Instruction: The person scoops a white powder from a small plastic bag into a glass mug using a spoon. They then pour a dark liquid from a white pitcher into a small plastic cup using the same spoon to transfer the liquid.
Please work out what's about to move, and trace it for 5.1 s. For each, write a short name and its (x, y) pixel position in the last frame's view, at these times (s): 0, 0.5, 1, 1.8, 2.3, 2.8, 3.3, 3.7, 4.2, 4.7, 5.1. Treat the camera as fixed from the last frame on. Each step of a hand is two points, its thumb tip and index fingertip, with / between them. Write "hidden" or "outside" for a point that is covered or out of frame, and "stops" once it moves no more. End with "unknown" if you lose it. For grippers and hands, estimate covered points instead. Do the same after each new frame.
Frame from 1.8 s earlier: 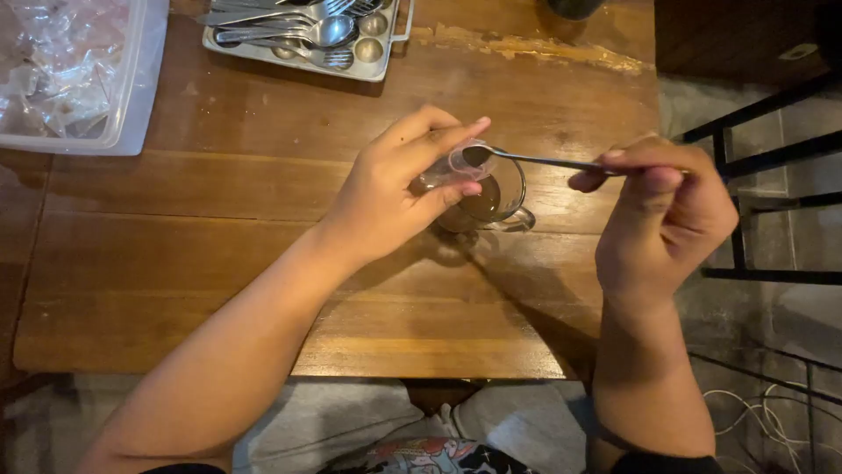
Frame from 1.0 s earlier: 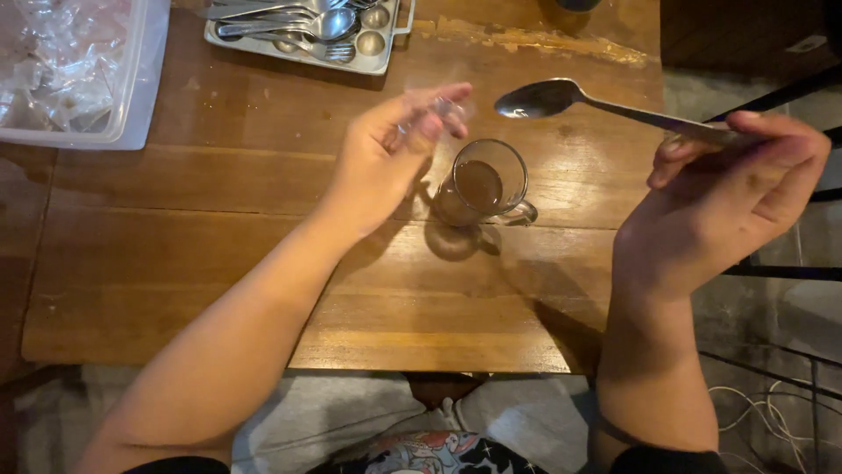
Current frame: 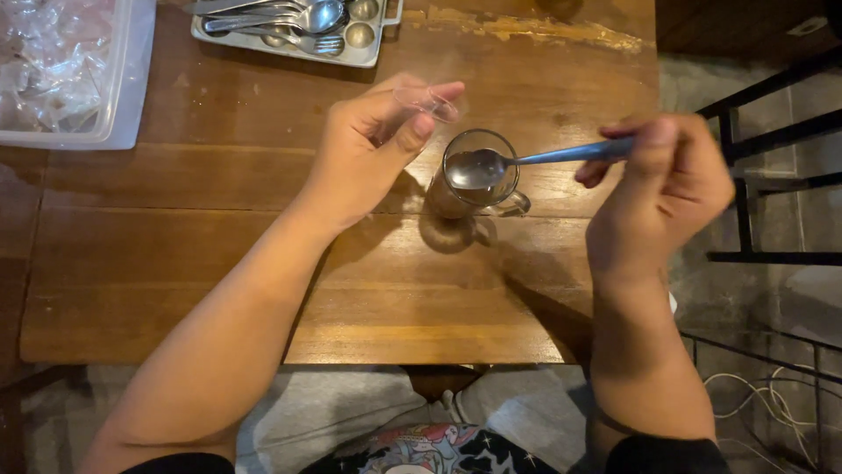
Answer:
metal spoon: (553, 155) (527, 164) (560, 146) (588, 130) (537, 130) (532, 127) (543, 125) (615, 116) (529, 158) (541, 154) (567, 139)
small clear plastic bag: (414, 111) (435, 149) (434, 145) (435, 151) (435, 147) (440, 146) (435, 136) (433, 133) (439, 143) (433, 138) (436, 131)
left hand: (434, 125)/(454, 122) (468, 170)/(478, 110) (469, 161)/(478, 113) (473, 176)/(481, 111) (473, 168)/(480, 108) (467, 181)/(453, 116) (464, 166)/(466, 110) (463, 156)/(460, 118) (466, 165)/(464, 127) (463, 159)/(461, 116) (462, 158)/(462, 113)
right hand: (662, 125)/(618, 140) (588, 124)/(554, 143) (684, 91)/(630, 116) (749, 102)/(687, 115) (659, 115)/(607, 113) (664, 118)/(615, 127) (668, 115)/(619, 121) (784, 107)/(717, 111) (593, 117)/(570, 136) (654, 104)/(609, 128) (703, 87)/(641, 109)

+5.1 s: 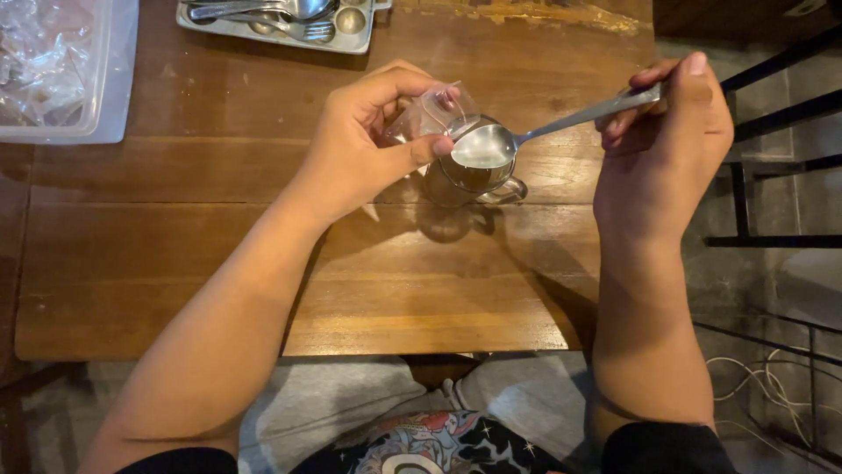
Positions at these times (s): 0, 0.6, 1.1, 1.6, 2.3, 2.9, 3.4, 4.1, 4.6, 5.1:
metal spoon: (563, 122) (595, 106) (536, 118) (527, 109) (602, 91) (537, 130) (502, 142) (498, 143) (513, 155) (509, 149)
left hand: (456, 144)/(454, 97) (467, 160)/(467, 95) (473, 160)/(472, 103) (459, 146)/(467, 100) (458, 139)/(466, 95) (432, 118)/(451, 84) (444, 126)/(461, 92) stops
right hand: (701, 64)/(638, 90) (764, 71)/(705, 83) (669, 91)/(617, 97) (678, 109)/(621, 110) (787, 88)/(727, 80) (656, 103)/(606, 114) (531, 133)/(509, 127) (528, 131)/(508, 135) (589, 108)/(555, 130) (577, 101)/(547, 123)

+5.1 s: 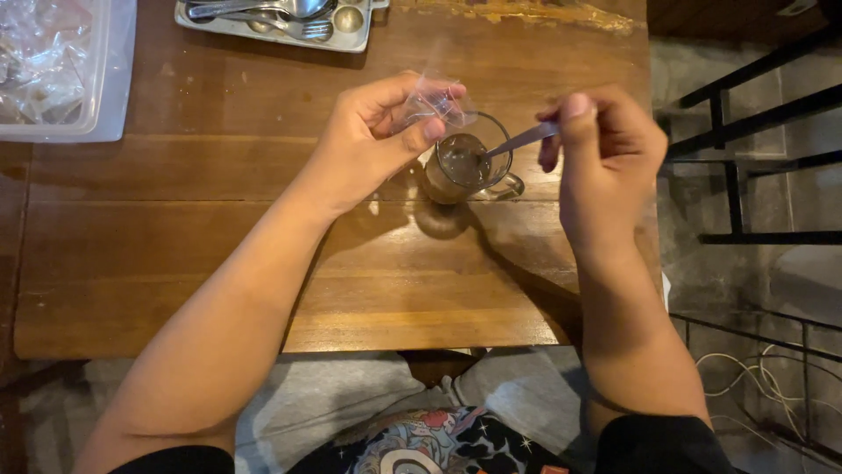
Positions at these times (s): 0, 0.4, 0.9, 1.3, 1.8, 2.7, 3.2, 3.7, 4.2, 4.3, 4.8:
metal spoon: (508, 145) (538, 131) (569, 121) (602, 110) (514, 118) (522, 112) (588, 111) (511, 143) (547, 125) (548, 123) (589, 112)
small clear plastic bag: (429, 105) (431, 111) (431, 110) (428, 124) (425, 126) (423, 120) (403, 90) (404, 100) (415, 95) (415, 98) (427, 112)
left hand: (448, 127)/(461, 91) (450, 134)/(459, 94) (452, 141)/(458, 86) (465, 157)/(468, 94) (460, 146)/(466, 101) (457, 138)/(462, 99) (394, 93)/(438, 72) (400, 101)/(446, 77) (426, 123)/(447, 77) (428, 126)/(448, 78) (450, 143)/(455, 84)
right hand: (575, 97)/(546, 120) (652, 78)/(611, 105) (707, 65)/(661, 86) (766, 66)/(706, 86) (637, 106)/(595, 103) (656, 109)/(610, 105) (741, 68)/(695, 81) (579, 93)/(553, 117) (666, 67)/(615, 98) (674, 61)/(622, 89) (737, 56)/(676, 82)

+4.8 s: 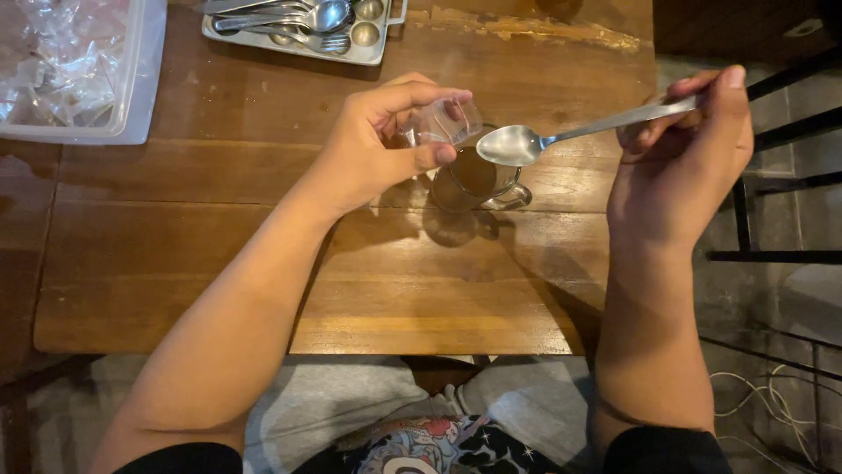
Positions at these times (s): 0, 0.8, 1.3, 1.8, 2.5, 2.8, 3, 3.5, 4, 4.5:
metal spoon: (595, 126) (532, 131) (532, 127) (539, 120) (541, 123) (598, 111) (594, 124) (523, 154) (551, 144) (586, 132)
small clear plastic bag: (439, 122) (439, 141) (437, 135) (442, 144) (439, 140) (436, 135) (429, 131) (442, 136) stops
left hand: (461, 153)/(467, 97) (476, 167)/(481, 115) (467, 152)/(476, 114) (472, 188)/(478, 117) (470, 165)/(469, 124) (470, 158)/(472, 117) (463, 146)/(467, 113) (472, 158)/(472, 121) (468, 157)/(469, 115) (468, 162)/(470, 113)
right hand: (737, 76)/(679, 99) (648, 111)/(607, 112) (658, 121)/(610, 123) (667, 107)/(619, 114) (671, 110)/(622, 117) (753, 106)/(697, 105) (745, 91)/(691, 107) (582, 111)/(559, 132) (665, 95)/(621, 122) (719, 83)/(676, 106)

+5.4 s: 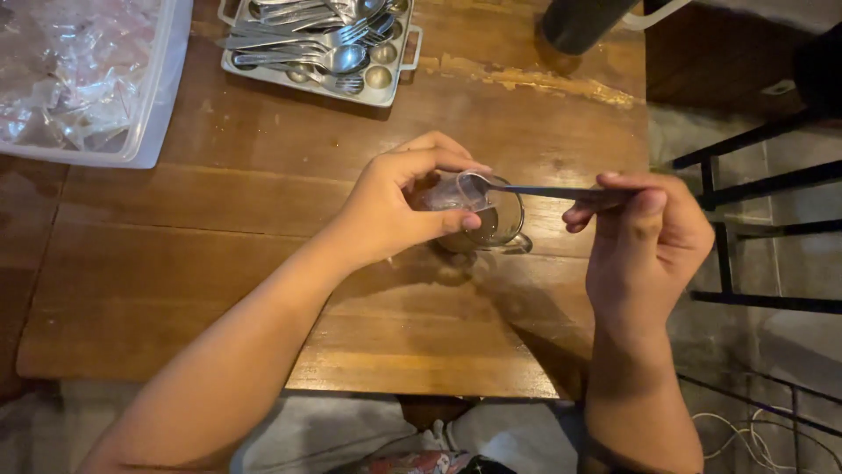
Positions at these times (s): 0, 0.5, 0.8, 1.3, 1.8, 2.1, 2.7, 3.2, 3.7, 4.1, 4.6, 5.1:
metal spoon: (542, 192) (549, 194) (588, 186) (586, 194) (523, 207) (544, 203) (585, 189) (564, 192) (539, 194) (539, 196) (613, 182) (530, 199)
small clear plastic bag: (450, 194) (447, 185) (437, 177) (425, 160) (440, 188) (442, 187) (447, 182) (448, 191) (445, 189) (447, 188) (441, 177) (446, 180)
left hand: (482, 223)/(487, 176) (473, 212)/(480, 170) (464, 197)/(477, 171) (418, 151)/(460, 154) (474, 216)/(484, 171) (476, 219)/(485, 172) (473, 215)/(481, 163) (484, 224)/(487, 172) (481, 214)/(486, 172) (480, 215)/(485, 172) (468, 202)/(478, 165) (468, 207)/(478, 167)
right hand: (650, 196)/(604, 188) (668, 221)/(621, 213) (733, 212)/(694, 200) (720, 178)/(666, 191) (578, 178)/(554, 193) (649, 173)/(608, 191) (701, 154)/(658, 168) (692, 174)/(640, 186) (647, 229)/(603, 210) (661, 224)/(614, 211) (759, 179)/(701, 179) (607, 176)/(573, 192)

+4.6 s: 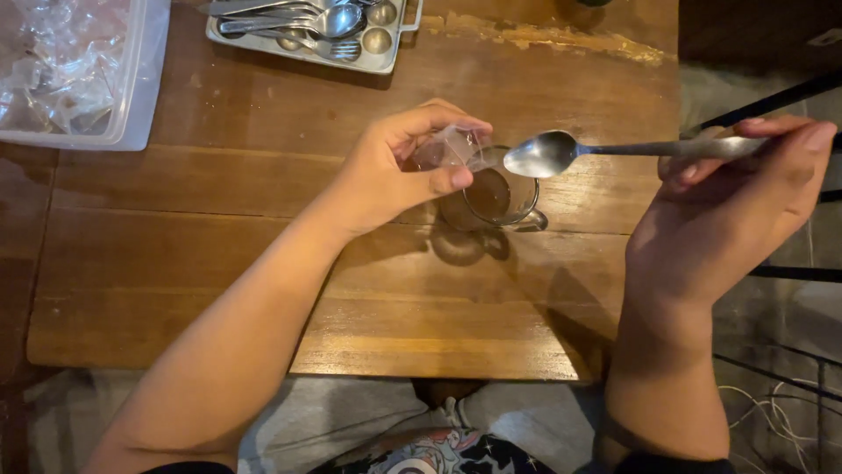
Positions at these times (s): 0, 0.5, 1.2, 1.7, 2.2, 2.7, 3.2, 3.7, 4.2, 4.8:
metal spoon: (642, 149) (545, 171) (561, 167) (605, 157) (583, 157) (553, 153) (568, 163) (645, 176) (536, 186) (542, 180)
small clear plastic bag: (445, 150) (451, 153) (453, 150) (448, 147) (447, 158) (447, 147) (449, 153) (404, 113) (419, 123) (423, 128)
left hand: (475, 177)/(487, 135) (475, 183)/(486, 137) (476, 187)/(486, 132) (475, 183)/(482, 126) (485, 195)/(490, 136) (468, 169)/(487, 136) (473, 177)/(487, 138) (385, 77)/(457, 90) (414, 115)/(464, 110) (410, 113)/(471, 113)
right hand: (826, 140)/(748, 142) (636, 143)/(595, 162) (688, 125)/(635, 154) (751, 113)/(705, 131) (740, 138)/(686, 146) (695, 179)/(645, 169) (716, 181)/(665, 175) (788, 194)/(756, 188) (610, 163)/(588, 171) (631, 143)/(599, 164)

